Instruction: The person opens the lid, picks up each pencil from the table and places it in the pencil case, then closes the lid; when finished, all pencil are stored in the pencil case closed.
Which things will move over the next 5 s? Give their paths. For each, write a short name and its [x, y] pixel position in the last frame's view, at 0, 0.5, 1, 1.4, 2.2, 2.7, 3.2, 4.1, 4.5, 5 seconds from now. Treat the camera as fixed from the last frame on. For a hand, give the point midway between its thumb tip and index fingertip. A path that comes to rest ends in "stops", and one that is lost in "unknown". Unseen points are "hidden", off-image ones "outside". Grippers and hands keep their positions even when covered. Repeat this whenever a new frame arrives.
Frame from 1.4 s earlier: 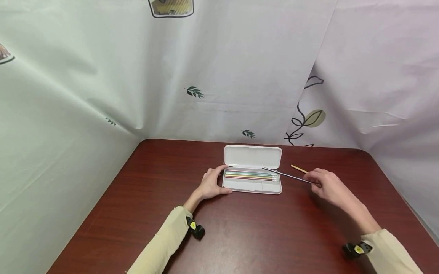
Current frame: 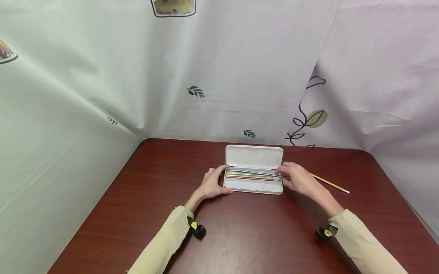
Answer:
yellow pencil: [322, 180] [322, 180] [322, 180] [322, 180] [322, 180] [321, 179] [321, 179] [321, 178] [317, 180] [307, 179]
right hand: [278, 178] [274, 179] [270, 179] [272, 179] [332, 186] [335, 187] [333, 187] [333, 187] [330, 188] [324, 187]

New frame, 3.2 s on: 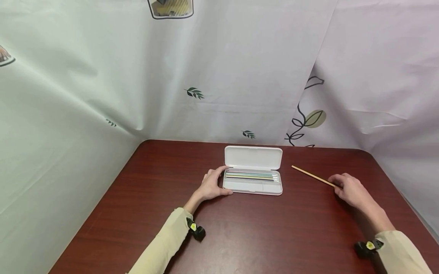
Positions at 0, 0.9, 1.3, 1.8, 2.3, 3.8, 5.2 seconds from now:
yellow pencil: [320, 180] [320, 178] [316, 180] [306, 179] [294, 178] [255, 172] [250, 171]
right hand: [333, 187] [332, 187] [330, 188] [324, 187] [310, 183] [273, 175] [263, 174]

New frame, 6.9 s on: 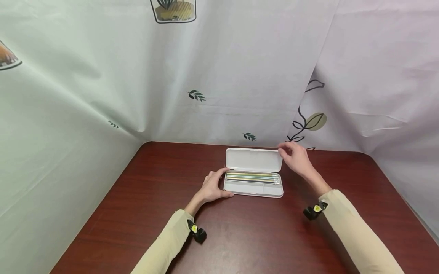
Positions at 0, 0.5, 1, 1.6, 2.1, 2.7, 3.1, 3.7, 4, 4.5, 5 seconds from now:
left hand: [229, 183] [229, 183] [228, 183] [228, 183] [227, 184] [223, 169] [227, 160] [229, 167] [229, 172] [229, 180] [230, 186]
right hand: [278, 150] [278, 150] [276, 153] [276, 158] [277, 161] [278, 164] [278, 167] [278, 170] [278, 175] [277, 183] [276, 190]

